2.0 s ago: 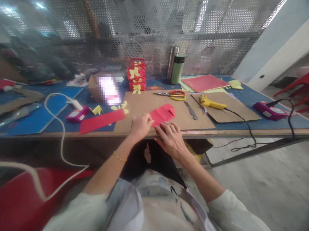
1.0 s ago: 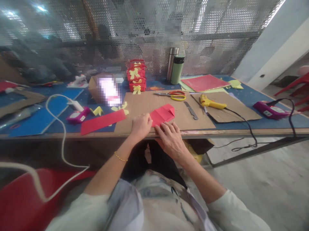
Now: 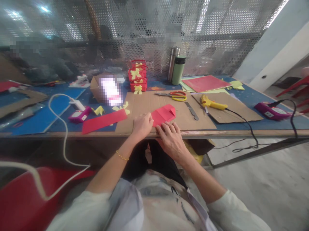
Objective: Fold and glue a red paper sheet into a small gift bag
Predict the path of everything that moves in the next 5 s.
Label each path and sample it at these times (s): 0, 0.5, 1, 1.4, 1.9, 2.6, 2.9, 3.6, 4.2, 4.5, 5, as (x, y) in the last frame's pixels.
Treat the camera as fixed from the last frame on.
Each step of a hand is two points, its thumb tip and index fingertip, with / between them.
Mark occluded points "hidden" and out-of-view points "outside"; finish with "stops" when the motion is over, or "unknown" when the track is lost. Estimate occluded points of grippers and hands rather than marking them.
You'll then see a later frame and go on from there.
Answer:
left hand: (150, 120)/(151, 122) (150, 119)/(151, 120) (157, 132)/(154, 124) (155, 136)/(153, 126) (154, 137)/(157, 128) (154, 137)/(153, 127) (155, 138)/(154, 127) (154, 126)/(152, 126) (155, 130)/(149, 127) (153, 131)/(150, 128) (148, 131)/(146, 129)

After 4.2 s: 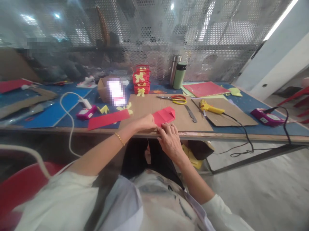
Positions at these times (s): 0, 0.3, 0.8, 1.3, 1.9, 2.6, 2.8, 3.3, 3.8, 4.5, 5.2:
left hand: (156, 130)/(151, 127) (154, 131)/(151, 128) (150, 131)/(148, 129) (147, 129)/(145, 128) (145, 129)/(142, 125) (153, 124)/(152, 128) (153, 125)/(151, 128) (153, 126)/(150, 127) (154, 126)/(152, 129) (154, 124)/(153, 128) (154, 127)/(150, 128)
right hand: (160, 137)/(157, 129) (160, 137)/(157, 131) (160, 137)/(157, 131) (159, 137)/(157, 130) (159, 137)/(157, 129) (158, 137)/(157, 130) (158, 136)/(157, 130) (159, 136)/(158, 131) (158, 127)/(164, 130) (161, 129)/(165, 130) (161, 126)/(165, 129)

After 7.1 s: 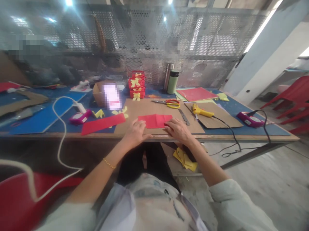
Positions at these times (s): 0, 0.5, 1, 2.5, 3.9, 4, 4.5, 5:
creased red paper sheet: (155, 121) (156, 122) (156, 122) (159, 96) (147, 99) (147, 98) (146, 99) (155, 105)
left hand: (154, 137)/(148, 127) (155, 139)/(150, 124) (152, 143)/(155, 126) (152, 103)/(150, 97) (148, 100)/(147, 100) (151, 100)/(149, 101) unknown
right hand: (166, 128)/(164, 127) (166, 125)/(167, 130) (162, 134)/(162, 126) (162, 97)/(164, 101) (150, 106)/(156, 109) (151, 105)/(156, 109) (150, 107)/(155, 110) (160, 97)/(164, 104)

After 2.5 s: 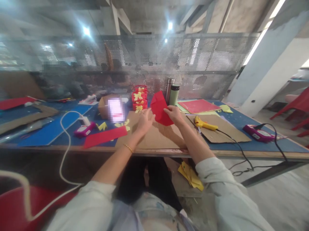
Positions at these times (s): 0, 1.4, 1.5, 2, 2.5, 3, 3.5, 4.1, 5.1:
creased red paper sheet: (161, 108) (149, 112) (149, 111) (148, 112) (156, 118) (156, 115) (156, 117) (156, 116) (162, 130)
right hand: (163, 110)/(165, 114) (152, 119)/(157, 122) (153, 118)/(158, 122) (152, 120)/(157, 123) (162, 110)/(165, 117) (168, 106)/(173, 114) (168, 107)/(171, 114) (170, 107)/(173, 114) (175, 114)/(175, 115)

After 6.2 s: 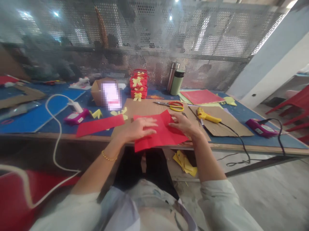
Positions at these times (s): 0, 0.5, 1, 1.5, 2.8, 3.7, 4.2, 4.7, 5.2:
creased red paper sheet: (159, 131) (156, 129) (157, 130) (156, 134) (161, 135) (163, 135) stops
left hand: (154, 132)/(158, 127) (134, 125)/(134, 123) (142, 125)/(137, 110) (142, 126)/(139, 112) (151, 135)/(153, 128) (150, 124)/(150, 126) (146, 121)/(150, 122) (152, 124)/(161, 118) (150, 124)/(156, 123)
right hand: (167, 124)/(166, 117) (168, 126)/(167, 117) (175, 119)/(175, 110) (158, 133)/(147, 132) (162, 138)/(156, 141) (165, 138)/(156, 138) (166, 136)/(156, 137) (210, 110)/(205, 109) (205, 119)/(205, 113)

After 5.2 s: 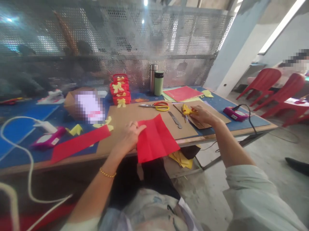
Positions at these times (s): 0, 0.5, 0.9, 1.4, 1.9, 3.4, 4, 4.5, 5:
yellow hot glue gun: (188, 111) (189, 104) (159, 115) (153, 118) (153, 118) (160, 114) (173, 112) (164, 114) (158, 115)
left hand: (139, 130)/(145, 127) (137, 130)/(141, 131) (138, 130)/(141, 130) (138, 130)/(141, 130) (138, 130)/(141, 129) (138, 129)/(142, 124) (144, 128)/(143, 126) (145, 129)/(142, 126) (147, 129)/(143, 125)
right hand: (190, 115)/(189, 109) (188, 107)/(189, 113) (161, 116)/(164, 124) (156, 119)/(162, 125) (156, 120)/(162, 125) (162, 115)/(168, 123) (174, 114)/(173, 122) (166, 115)/(169, 124) (160, 116)/(166, 123)

